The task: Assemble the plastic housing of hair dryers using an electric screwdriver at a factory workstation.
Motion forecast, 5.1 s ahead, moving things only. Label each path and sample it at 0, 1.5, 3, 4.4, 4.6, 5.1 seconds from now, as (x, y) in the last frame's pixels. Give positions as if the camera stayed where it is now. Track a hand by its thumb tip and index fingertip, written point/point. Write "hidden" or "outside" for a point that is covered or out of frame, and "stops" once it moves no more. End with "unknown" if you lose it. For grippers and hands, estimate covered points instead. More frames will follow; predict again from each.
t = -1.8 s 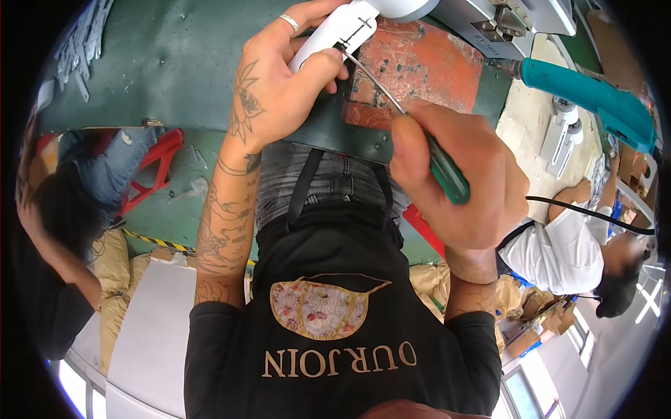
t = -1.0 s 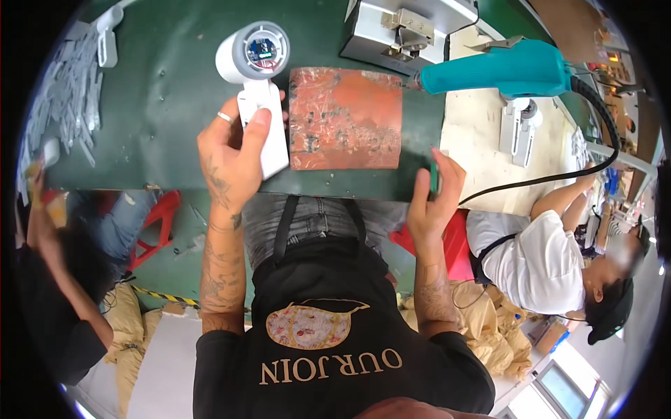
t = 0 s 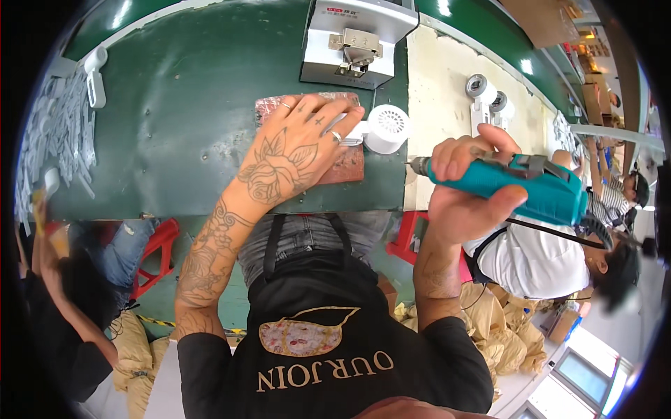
teal electric screwdriver: (503, 186) (480, 164) (513, 195) (463, 59) (456, 59) (442, 59)
white hair dryer housing: (359, 131) (349, 158) (103, 82) hidden hidden hidden
white hair dryer housing: (480, 105) (480, 105) (366, 145) (351, 122) stops
left hand: (335, 141)/(361, 104) (327, 174)/(335, 152) (356, 151)/(357, 132) (354, 140)/(349, 108) (354, 140)/(349, 107) (354, 141)/(343, 111)
right hand: (531, 202)/(483, 118) (497, 176)/(428, 127) (523, 218)/(465, 156) (456, 62)/(404, 48) (437, 62)/(393, 49) (415, 60)/(392, 64)

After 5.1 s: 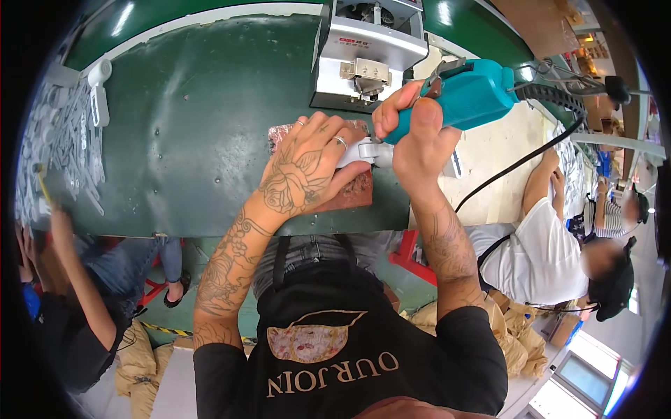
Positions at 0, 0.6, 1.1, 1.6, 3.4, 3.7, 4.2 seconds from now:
teal electric screwdriver: (451, 103) (448, 56) (471, 128) (460, 128) (490, 233) (509, 191) (445, 51)
white hair dryer housing: (362, 153) (359, 154) (360, 149) (360, 151) (107, 125) stops
white hair dryer housing: (454, 162) (454, 162) (454, 162) (454, 162) (383, 169) (371, 172) (353, 164)
left hand: (363, 169)/(353, 139) (352, 156)/(360, 131) (355, 156)/(360, 130) (357, 158)/(362, 132) (350, 176)/(355, 147) (355, 172)/(349, 156) (361, 171)/(356, 140)
right hand: (426, 105)/(402, 100) (419, 46)/(396, 40) (460, 135)/(409, 105) (436, 138)/(406, 123) (495, 253)/(452, 199) (527, 214)/(466, 144) (420, 47)/(394, 40)

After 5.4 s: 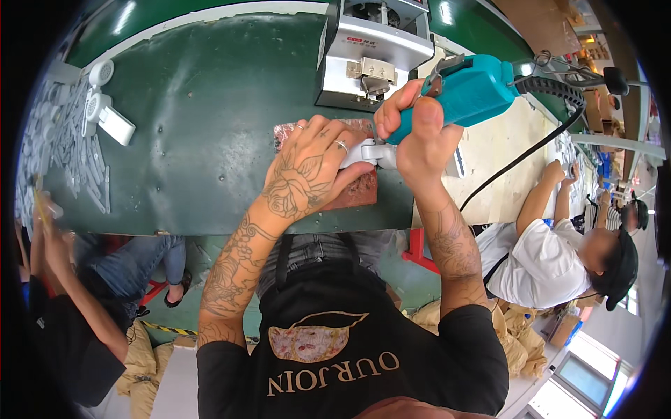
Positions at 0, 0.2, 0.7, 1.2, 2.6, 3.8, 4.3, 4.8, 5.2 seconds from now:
teal electric screwdriver: (453, 100) (448, 95) (452, 53) (473, 131) (503, 244) (498, 87) (440, 54) (451, 92) (442, 87)
white hair dryer housing: (363, 154) (361, 154) (366, 154) (364, 153) (126, 105) stops
white hair dryer housing: (458, 159) (458, 159) (458, 159) (458, 159) (458, 159) (374, 168) (359, 153) (362, 151) (364, 150)
left hand: (367, 169)/(358, 137) (364, 169)/(355, 137) (357, 159)/(358, 138) (357, 161)/(359, 135) (361, 134)/(351, 109) (364, 166)/(366, 139) (363, 162)/(361, 128) stops
right hand: (427, 103)/(403, 98) (426, 98)/(397, 92) (418, 44)/(397, 41) (463, 138)/(417, 106) (509, 272)/(476, 216) (498, 95)/(439, 50) (419, 50)/(395, 48) (430, 96)/(399, 81) (411, 88)/(392, 87)

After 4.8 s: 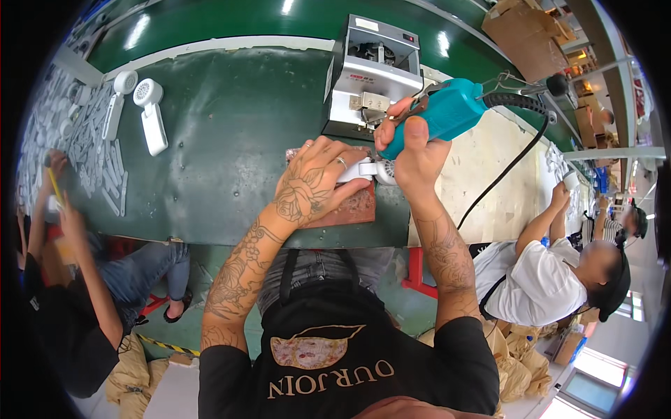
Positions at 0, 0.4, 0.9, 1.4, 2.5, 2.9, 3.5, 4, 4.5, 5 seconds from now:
teal electric screwdriver: (435, 117) (428, 114) (433, 80) (452, 138) (455, 153) (461, 157) (449, 152) (446, 148) (472, 220) (456, 199)
white hair dryer housing: (362, 169) (364, 169) (365, 169) (363, 169) (357, 172) (357, 173) (361, 173) (366, 168) (301, 162) (131, 120)
left hand: (364, 184)/(364, 154) (365, 180)/(360, 152) (358, 175)/(363, 151) (357, 172)/(362, 153) (357, 182)/(352, 176) (356, 182)/(352, 175) (350, 178)/(354, 165) (354, 175)/(367, 152) (283, 180)/(282, 162) (415, 165)/(420, 143)
right hand: (416, 121)/(394, 110) (401, 115)/(388, 116) (405, 75)/(394, 73) (435, 144)/(404, 122) (447, 164)/(408, 127) (453, 171)/(414, 128) (434, 161)/(406, 133) (415, 161)/(400, 148) (442, 243)/(419, 189) (438, 203)/(431, 184)

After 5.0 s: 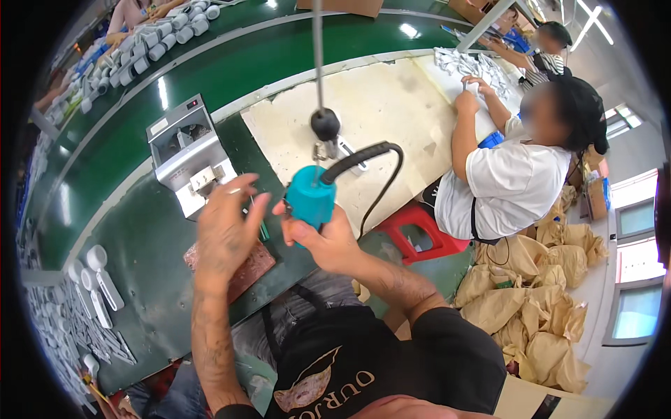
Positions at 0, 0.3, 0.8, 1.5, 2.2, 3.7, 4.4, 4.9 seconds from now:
teal electric screwdriver: (310, 201) (378, 189) (386, 182) (295, 199) (193, 143) (195, 149) (233, 186) (238, 181)
white hair dryer housing: (347, 150) (347, 150) (318, 149) (243, 239) (232, 237) (235, 237) stops
left hand: (264, 199)/(253, 179) (319, 167)/(310, 142) (336, 165)/(326, 149) (249, 244)/(237, 233) (245, 243)/(229, 223) (235, 244)/(230, 223) stops
right hand: (288, 222)/(280, 207) (359, 203)/(350, 187) (369, 190)/(360, 176) (300, 214)/(259, 197) (172, 162)/(185, 161) (173, 163)/(181, 158) (211, 207)/(218, 193) (217, 210)/(227, 203)

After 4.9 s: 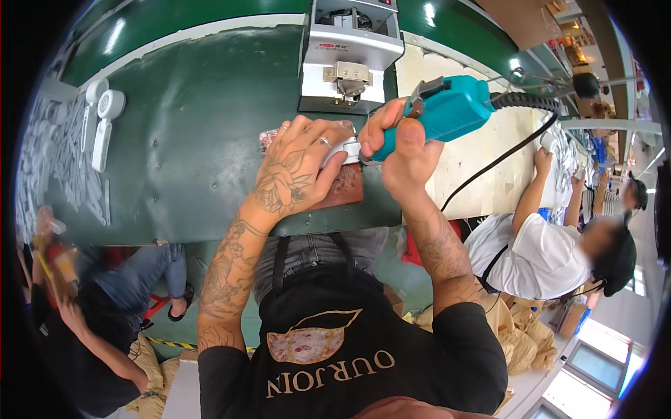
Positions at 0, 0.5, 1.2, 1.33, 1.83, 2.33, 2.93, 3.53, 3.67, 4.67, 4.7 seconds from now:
teal electric screwdriver: (433, 116) (488, 144) (437, 79) (425, 87) (424, 100) (422, 101) (435, 105) (443, 98) (446, 87) (444, 110) (444, 110)
white hair dryer housing: (346, 152) (353, 171) (105, 124) stops
left hand: (341, 158)/(345, 135) (337, 188)/(340, 169) (209, 93)/(192, 64) (245, 67)/(231, 39) (270, 75)/(267, 63) (270, 75)/(268, 73) (278, 74)/(275, 74) (273, 74)/(269, 75) (275, 69)/(270, 70) (275, 74)/(271, 79) (278, 75)/(275, 80)
right hand: (406, 126)/(384, 120) (499, 154)/(446, 118) (411, 72)/(410, 64) (398, 84)/(400, 73) (393, 98)/(398, 82) (395, 98)/(397, 82) (407, 105)/(410, 85) (417, 94)/(422, 78) (416, 81)/(415, 71) (428, 105)/(423, 82) (430, 105)/(425, 83)

